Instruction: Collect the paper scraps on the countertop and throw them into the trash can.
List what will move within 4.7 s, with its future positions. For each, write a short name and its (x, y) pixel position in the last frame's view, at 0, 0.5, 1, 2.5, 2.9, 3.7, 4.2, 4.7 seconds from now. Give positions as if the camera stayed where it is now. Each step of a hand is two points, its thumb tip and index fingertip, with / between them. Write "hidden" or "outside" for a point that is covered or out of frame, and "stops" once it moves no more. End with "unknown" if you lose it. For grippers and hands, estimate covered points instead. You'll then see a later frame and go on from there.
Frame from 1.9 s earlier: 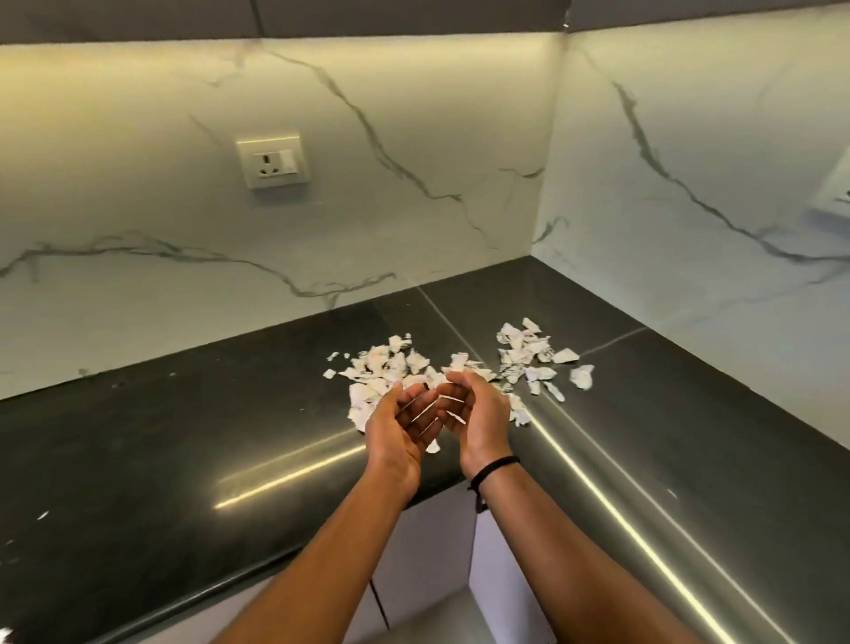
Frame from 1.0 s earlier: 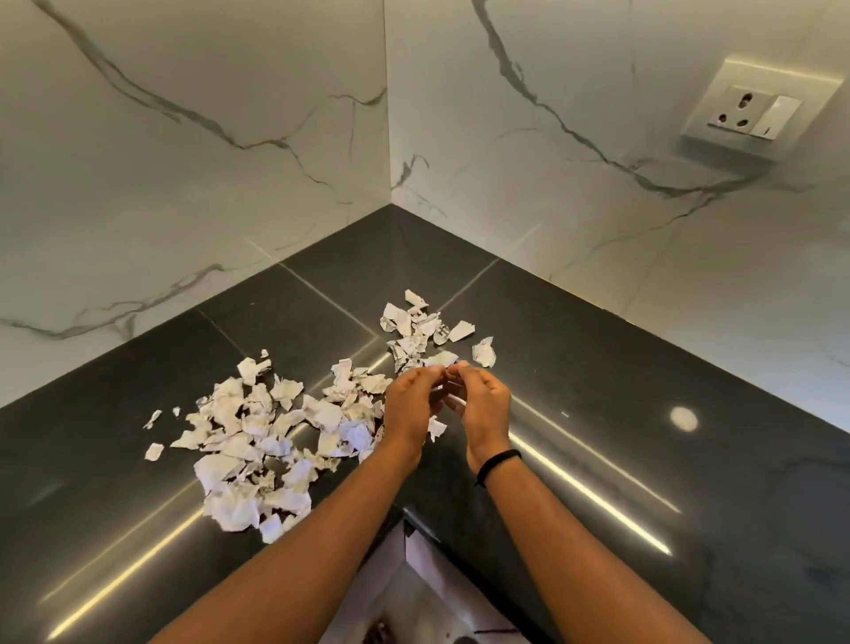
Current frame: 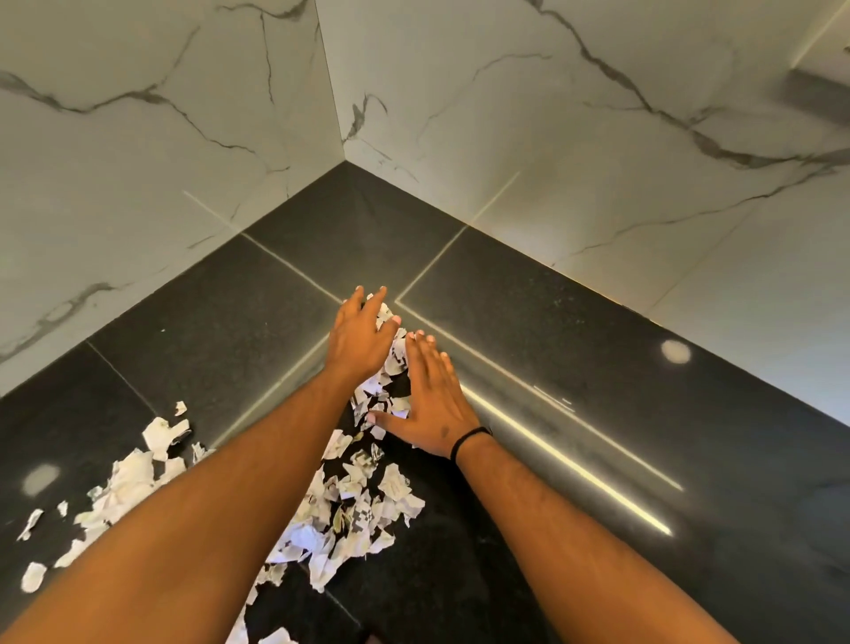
pile of white paper scraps: (339, 471) (269, 476) (249, 501) (279, 544) (250, 527) (275, 504) (244, 532) (261, 534)
left hand: (394, 317)/(382, 288) (397, 351)/(405, 352) (355, 386)/(364, 371) (281, 459)/(292, 435) (180, 573)/(193, 539) (94, 523)/(30, 510) (144, 439)/(120, 417) (191, 404)/(183, 387)
right hand: (369, 410)/(413, 333) (363, 424)/(417, 333) (376, 441)/(397, 374) (352, 475)/(402, 397) outside/(208, 544) (149, 636)/(130, 565) (210, 562)/(228, 479) (270, 521)/(295, 448)

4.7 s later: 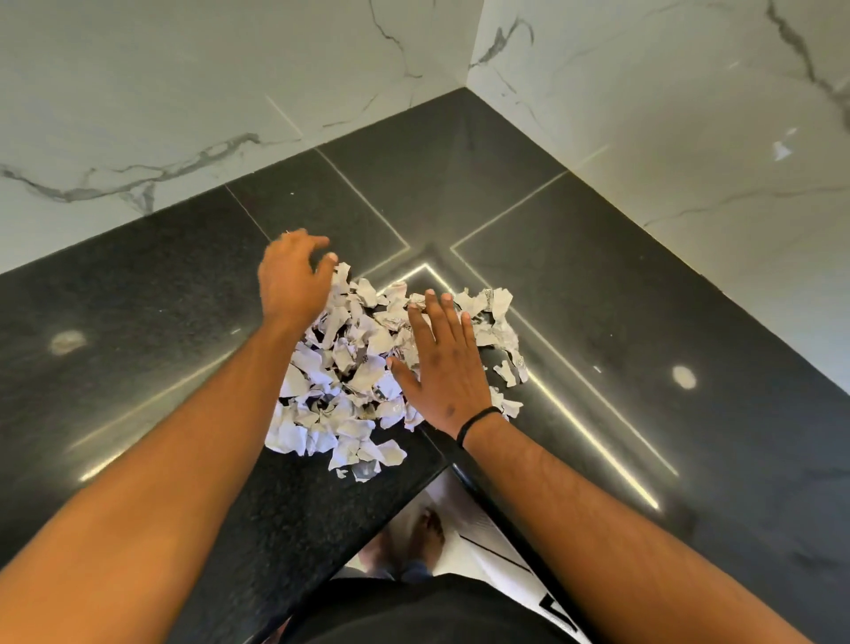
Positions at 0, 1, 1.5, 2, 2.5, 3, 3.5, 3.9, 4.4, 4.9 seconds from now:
pile of white paper scraps: (379, 365) (388, 373) (387, 362) (358, 351) (340, 360) stops
handful of white paper scraps: hidden hidden hidden (452, 313) (465, 283) (470, 266) (496, 252) (505, 229) (392, 219) outside
left hand: (332, 250)/(320, 238) (399, 259)/(388, 230) (459, 303)/(443, 289) (445, 296)/(440, 282) (445, 257)/(446, 245) (449, 227)/(464, 215) (482, 218)/(501, 212) (476, 196)/(510, 185) (336, 196)/(374, 165) outside
right hand: (393, 352)/(416, 305) (453, 373)/(497, 328) (442, 359)/(509, 301) (435, 343)/(445, 311) (472, 265)/(472, 268) (473, 250)/(467, 244) (545, 222)/(505, 222) (562, 205)/(534, 192) (459, 176)/(419, 162) outside

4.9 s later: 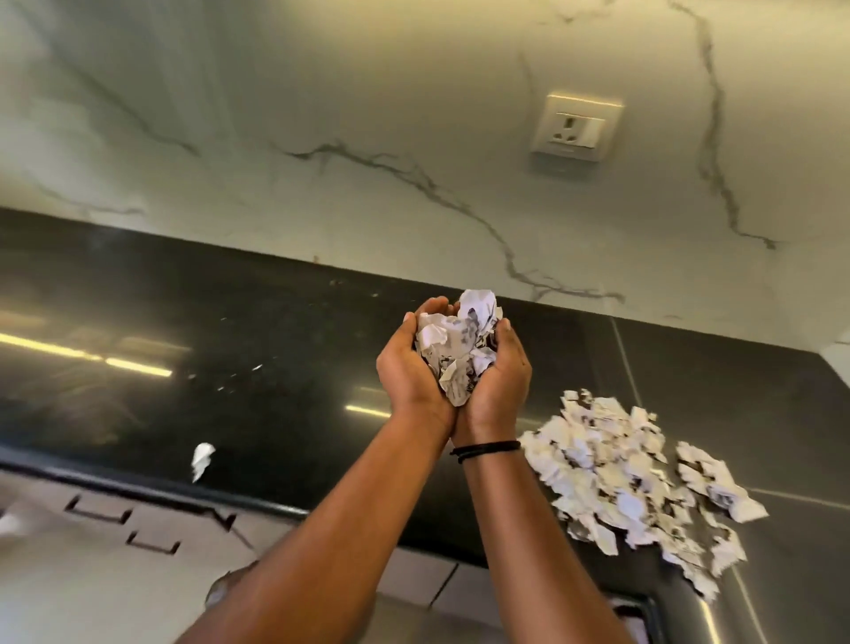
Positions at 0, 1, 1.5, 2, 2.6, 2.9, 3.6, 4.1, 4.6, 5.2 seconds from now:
handful of white paper scraps: (458, 343) (142, 549) (264, 621) (293, 629) (287, 633) stops
single white paper scrap: (202, 459) (202, 459) (202, 459) (202, 459) (202, 459) (202, 459) (202, 459) (202, 458) (196, 570) (274, 620)
left hand: (416, 320)/(449, 307) (97, 551)/(127, 517) (232, 620)/(250, 605) (265, 628)/(281, 620) (248, 635)/(262, 631) (229, 627)/(249, 617) (163, 529)/(181, 524) (197, 477)/(190, 453) (176, 593)/(181, 581) (262, 640)/(266, 629)
right hand: (497, 326)/(470, 315) (158, 521)/(140, 507) (251, 596)/(266, 597) (288, 613)/(292, 618) (289, 603)/(284, 608) (272, 594)/(263, 604) (193, 516)/(179, 526) (208, 487)/(206, 450) (197, 577)/(191, 566) (276, 632)/(274, 637)

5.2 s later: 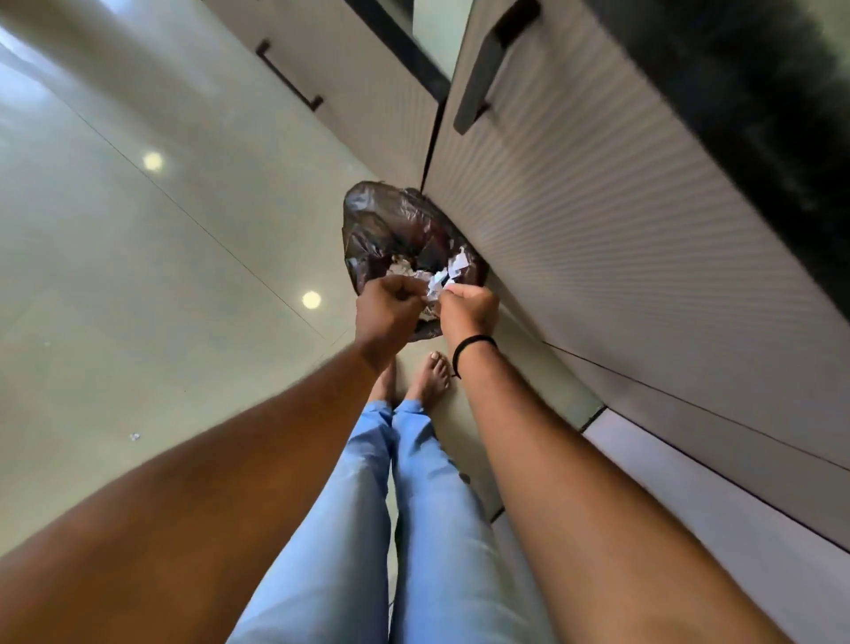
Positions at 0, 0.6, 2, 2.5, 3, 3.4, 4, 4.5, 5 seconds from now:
left hand: (420, 304)/(429, 295) (479, 273)/(494, 271) outside outside outside outside outside outside outside
right hand: (435, 300)/(428, 303) (490, 271)/(483, 258) outside outside outside outside outside outside outside

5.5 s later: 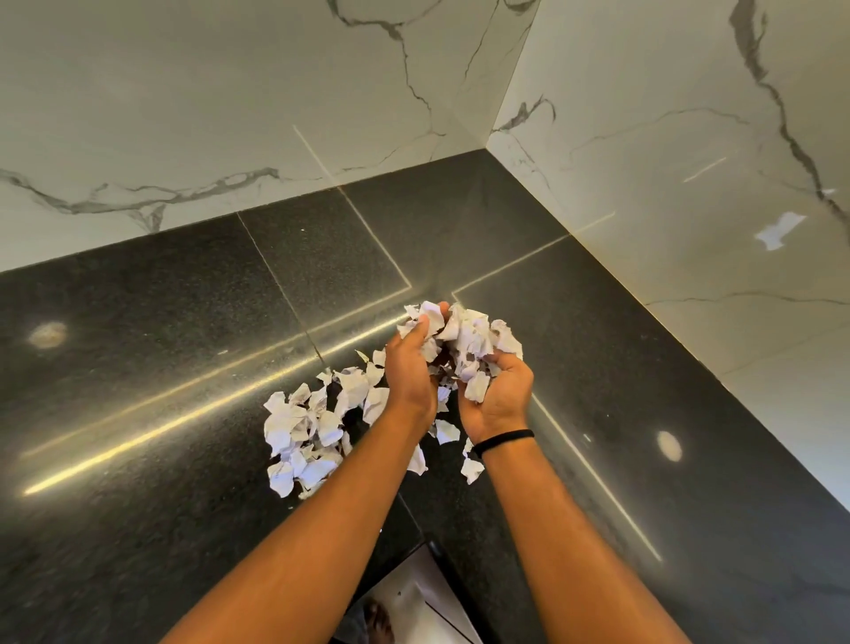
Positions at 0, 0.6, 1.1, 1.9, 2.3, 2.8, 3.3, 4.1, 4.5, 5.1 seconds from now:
large handful of white paper scraps: (462, 344) (465, 301) (481, 283) (467, 281) (283, 354) outside outside outside outside outside
left hand: (427, 323)/(446, 313) (428, 284)/(444, 266) (457, 263)/(460, 222) (411, 268)/(453, 238) (81, 492)/(171, 402) unknown
right hand: (483, 350)/(470, 319) (484, 307)/(475, 278) (511, 283)/(516, 243) (592, 301)/(543, 260) (356, 427)/(272, 384) unknown

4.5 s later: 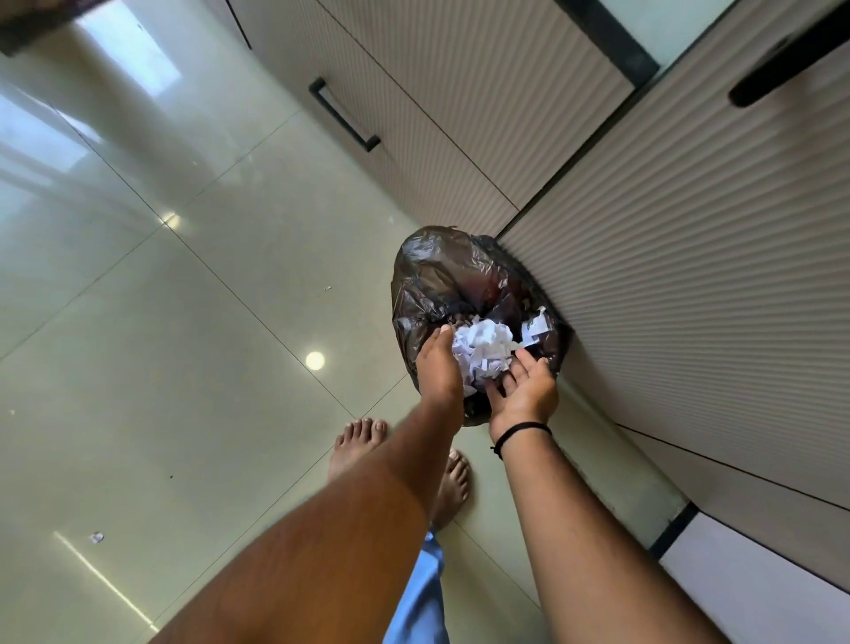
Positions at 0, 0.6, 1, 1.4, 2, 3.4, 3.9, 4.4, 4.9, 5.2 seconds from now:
left hand: (453, 328)/(456, 332) (474, 363)/(526, 375) unknown
right hand: (536, 360)/(512, 348) (658, 370)/(592, 357) unknown

